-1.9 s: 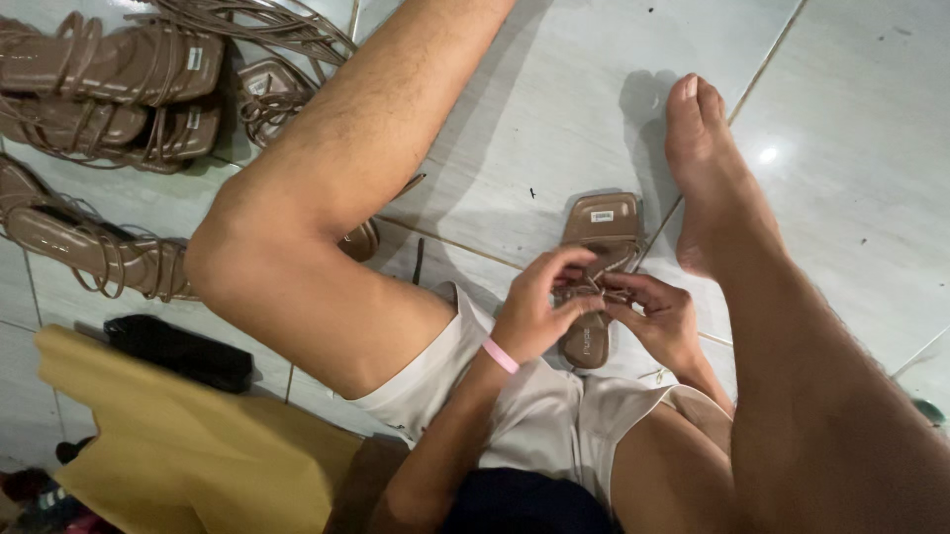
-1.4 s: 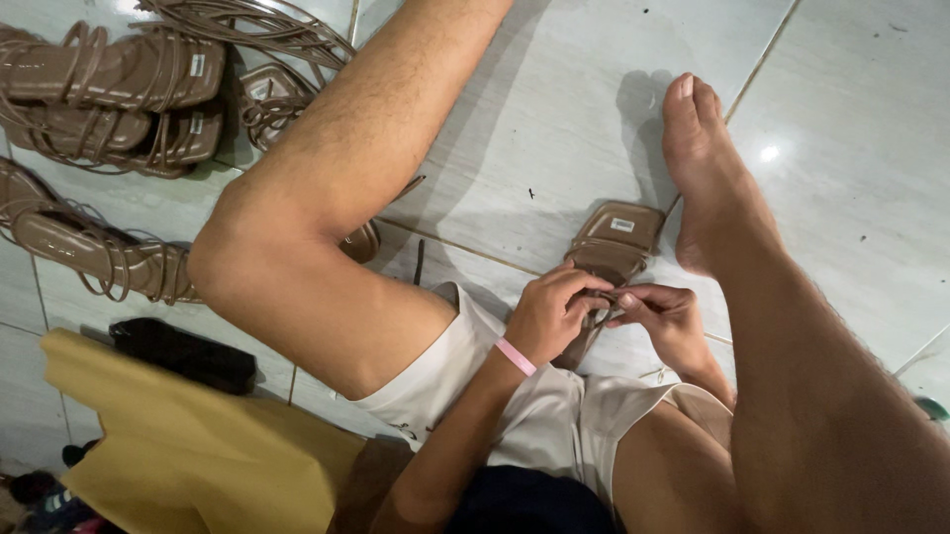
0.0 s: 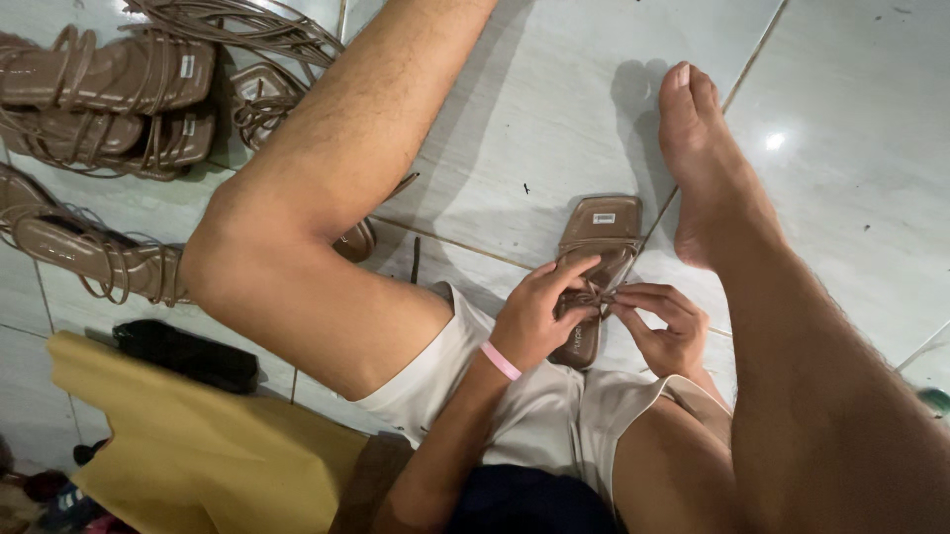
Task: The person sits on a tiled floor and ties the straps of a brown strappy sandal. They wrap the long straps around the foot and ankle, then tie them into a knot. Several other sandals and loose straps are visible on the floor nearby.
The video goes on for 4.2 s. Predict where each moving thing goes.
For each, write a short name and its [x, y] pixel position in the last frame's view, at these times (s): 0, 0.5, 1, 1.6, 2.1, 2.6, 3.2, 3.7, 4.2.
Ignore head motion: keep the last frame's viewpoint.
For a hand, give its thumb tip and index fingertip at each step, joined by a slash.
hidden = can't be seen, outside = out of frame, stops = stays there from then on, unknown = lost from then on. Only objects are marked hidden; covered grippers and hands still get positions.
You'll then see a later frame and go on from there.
brown strappy sandal: [592, 277] [595, 273] [595, 266] [600, 261] [600, 258] stops
left hand: [593, 310]/[597, 257] [596, 296]/[588, 259] [582, 301]/[575, 224] [598, 286]/[592, 229] [582, 289]/[593, 224] [577, 302]/[592, 231] [564, 293]/[586, 248] [565, 289]/[589, 252] [617, 291]/[607, 266]
right hand: [617, 308]/[623, 297] [613, 290]/[612, 282] [622, 283]/[628, 244] [609, 292]/[624, 260] [620, 290]/[626, 276] [632, 298]/[644, 268] [634, 296]/[643, 263] [632, 280]/[628, 265] [620, 286]/[625, 267]

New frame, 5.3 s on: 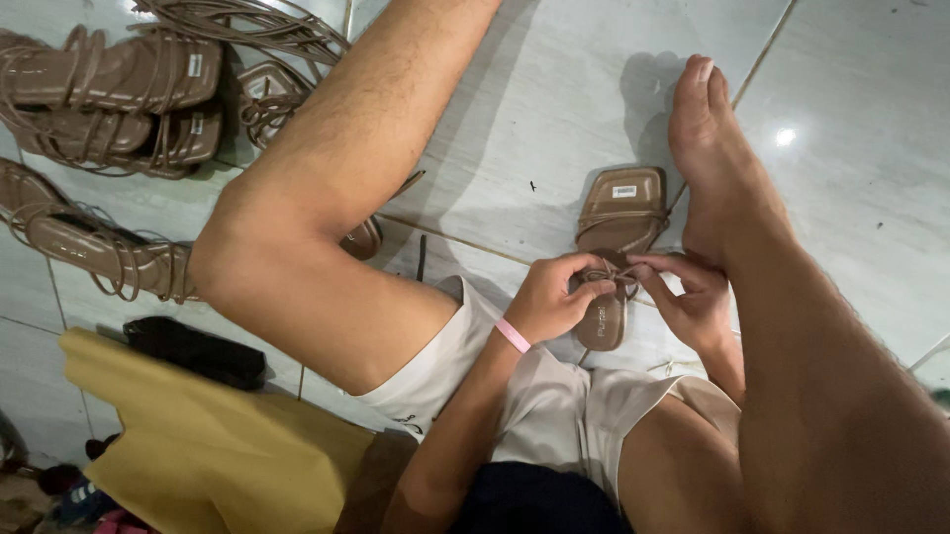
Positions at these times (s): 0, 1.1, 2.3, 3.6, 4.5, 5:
brown strappy sandal: [613, 255] [608, 179] stops
left hand: [610, 285]/[610, 272] [591, 173]/[597, 162] [608, 223]/[605, 203] [600, 207]/[597, 196] [611, 214]/[603, 158] [616, 200]/[613, 183]
right hand: [641, 271]/[637, 260] [664, 101]/[666, 74] [667, 80]/[666, 64] [665, 89]/[669, 65] stops

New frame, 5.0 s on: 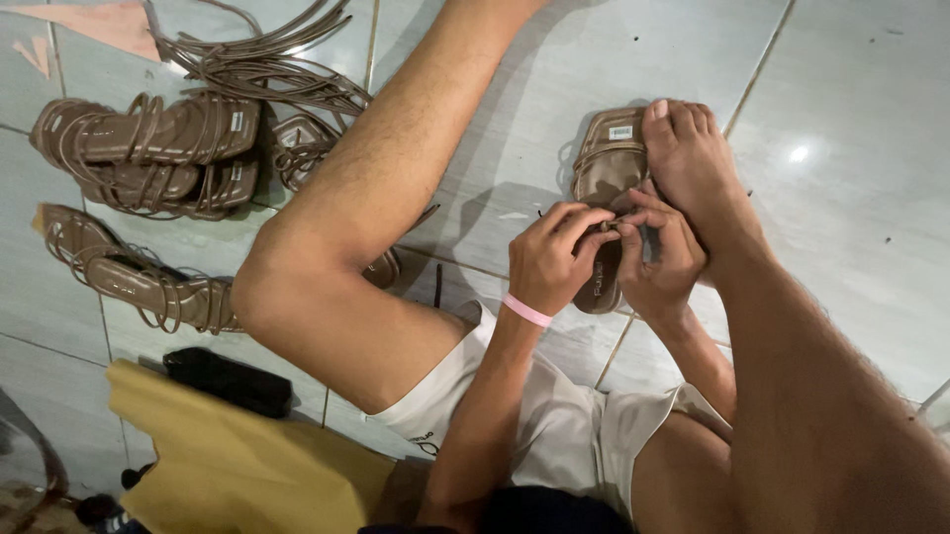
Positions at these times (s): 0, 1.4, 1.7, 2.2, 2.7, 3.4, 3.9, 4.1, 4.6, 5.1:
left hand: [610, 231]/[605, 216] [609, 210]/[609, 179] [632, 223]/[631, 200] [614, 212]/[624, 185] [623, 210]/[614, 200] [611, 195]/[596, 196] [608, 185]/[593, 189] [608, 188]/[593, 192] [603, 193]/[599, 194] [584, 200]/[576, 204]

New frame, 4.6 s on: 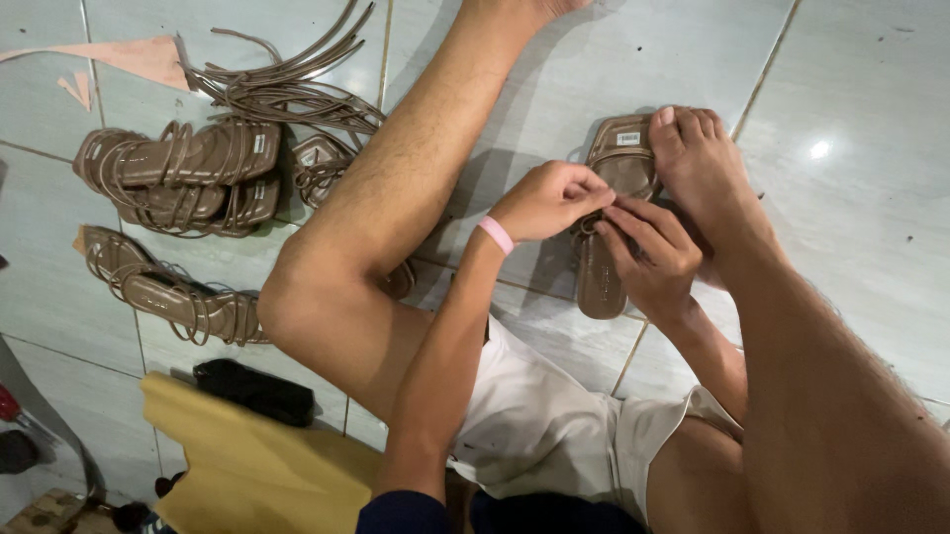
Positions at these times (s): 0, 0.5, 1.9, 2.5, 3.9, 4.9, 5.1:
brown strappy sandal: [610, 214] [611, 212] [612, 212] [616, 216] [619, 216] [621, 279] [636, 278]
left hand: [610, 198]/[606, 199] [592, 205]/[584, 210] [612, 225]/[603, 211] [620, 240]/[610, 193] [596, 232]/[593, 181] [388, 123]/[390, 126] [343, 106]/[340, 80]
right hand: [660, 134]/[661, 117] [660, 135]/[658, 115] [657, 132]/[655, 114] [652, 129]/[655, 118] [653, 222]/[644, 208] [647, 277]/[677, 201] [664, 268]/[680, 204]

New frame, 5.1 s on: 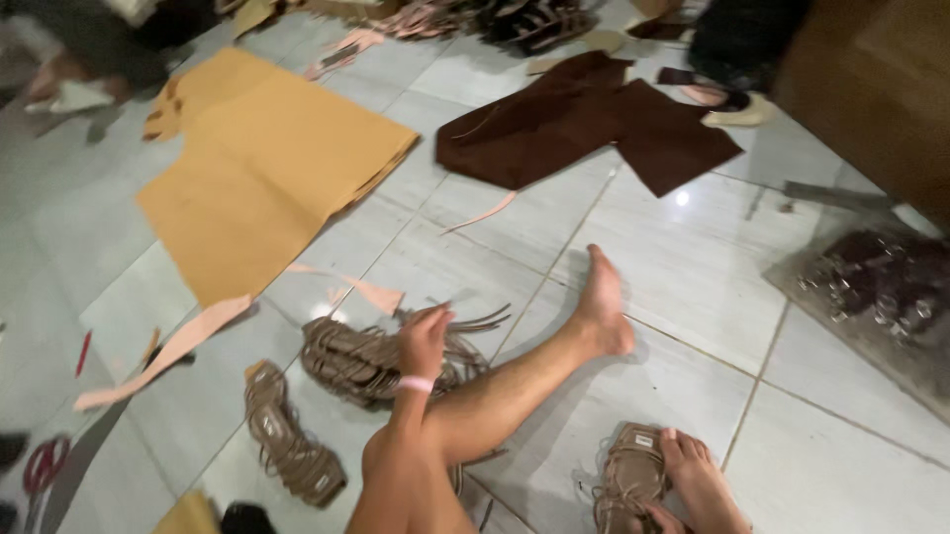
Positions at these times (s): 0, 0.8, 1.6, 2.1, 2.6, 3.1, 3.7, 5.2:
brown strappy sandal: [629, 487] outside [591, 516] [591, 519] [595, 523] [595, 525] [605, 518] [611, 504]
loose brown strap: hidden [568, 409] [610, 382] [588, 380] [575, 391] [566, 401] [582, 395] [616, 481]
left hand: [447, 318]/[450, 306] [575, 429]/[580, 415] [583, 455]/[574, 419] [582, 473]/[574, 430] [571, 484]/[580, 460] [592, 498]/[599, 489] [593, 468]/[590, 462] [601, 446]/[596, 444]
right hand: [655, 487]/[660, 430] [600, 494]/[597, 474] [600, 435]/[599, 423] [586, 438]/[590, 427] [591, 459]/[588, 446] [588, 457]/[586, 450] [603, 452]/[594, 440] outside

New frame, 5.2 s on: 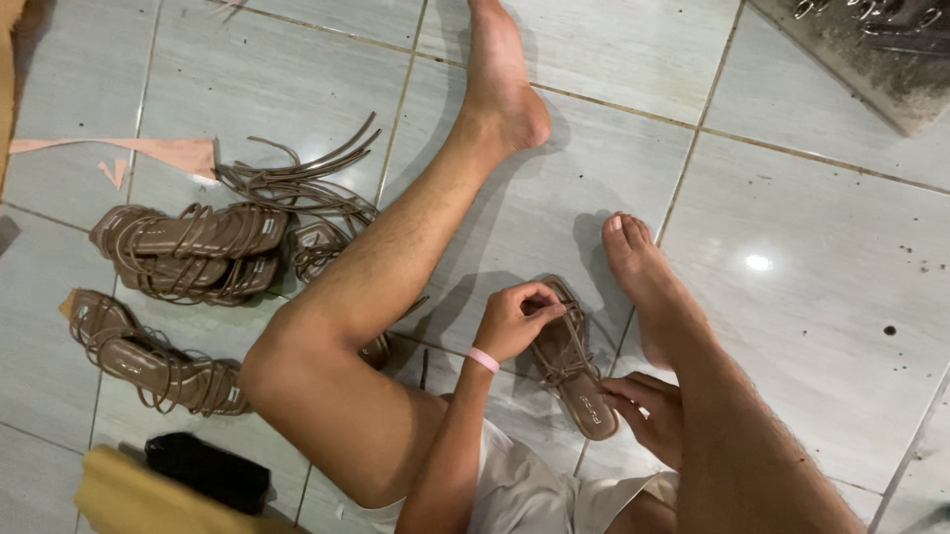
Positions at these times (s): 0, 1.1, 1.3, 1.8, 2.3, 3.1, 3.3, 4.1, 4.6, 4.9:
brown strappy sandal: [568, 359] [564, 347] [568, 347] [571, 342] [566, 325] [568, 323] [569, 323] [578, 319] stops
loose brown strap: [576, 338] [569, 317] [580, 310] [574, 339] [541, 325] [543, 326] [543, 327] [554, 319] [553, 307] [552, 307]
right hand: [612, 408]/[605, 387] [587, 341]/[583, 328] [610, 343]/[604, 332] [600, 404]/[599, 386] [549, 361]/[538, 350] [548, 358]/[538, 349] [546, 360]/[534, 350] [554, 337]/[551, 333] [559, 328]/[561, 319] [575, 324]/[584, 297]

